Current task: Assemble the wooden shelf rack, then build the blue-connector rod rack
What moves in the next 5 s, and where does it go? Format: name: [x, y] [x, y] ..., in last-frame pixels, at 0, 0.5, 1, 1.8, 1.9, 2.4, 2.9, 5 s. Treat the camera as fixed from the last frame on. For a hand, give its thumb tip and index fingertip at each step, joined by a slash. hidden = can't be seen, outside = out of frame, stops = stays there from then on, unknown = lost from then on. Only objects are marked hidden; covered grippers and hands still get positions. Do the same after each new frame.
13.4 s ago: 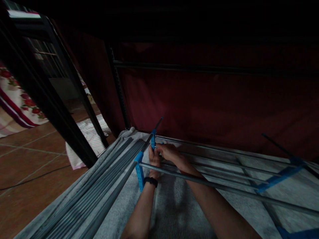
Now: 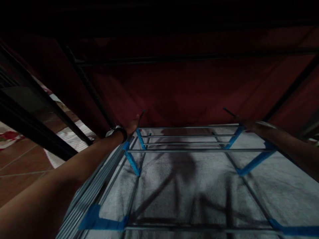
gray metal rod rack with blue connectors: [192, 151] [189, 151] [195, 154] [193, 153] [192, 152] [191, 150] [190, 147] [189, 142]
left hand: [142, 114]/[144, 122] [150, 109]/[145, 111] [197, 192]/[200, 182] [138, 232]/[130, 222] [136, 233]/[128, 224] [130, 225]/[122, 218] [128, 216]/[127, 214] [156, 223]/[150, 208]

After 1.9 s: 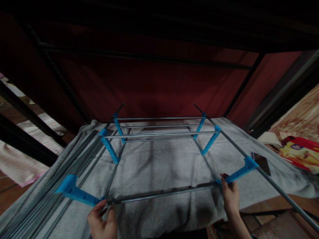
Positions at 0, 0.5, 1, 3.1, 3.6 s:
left hand: [113, 206]/[106, 202] [107, 202]/[100, 200] [106, 194]/[105, 195] [131, 195]/[127, 185] [145, 142]/[147, 135]
right hand: [223, 179]/[224, 175] [224, 176]/[223, 173] [220, 171]/[220, 168] [203, 181]/[199, 174] [180, 163]/[181, 166]

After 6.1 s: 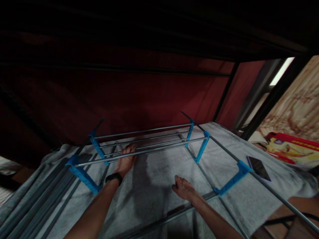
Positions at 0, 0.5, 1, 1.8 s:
left hand: [136, 155]/[137, 148] [135, 219]/[137, 207] outside/[138, 228] [133, 236]/[139, 227]
right hand: [175, 186]/[175, 181] [178, 185]/[176, 183] [199, 201]/[195, 200] [203, 203]/[201, 195]

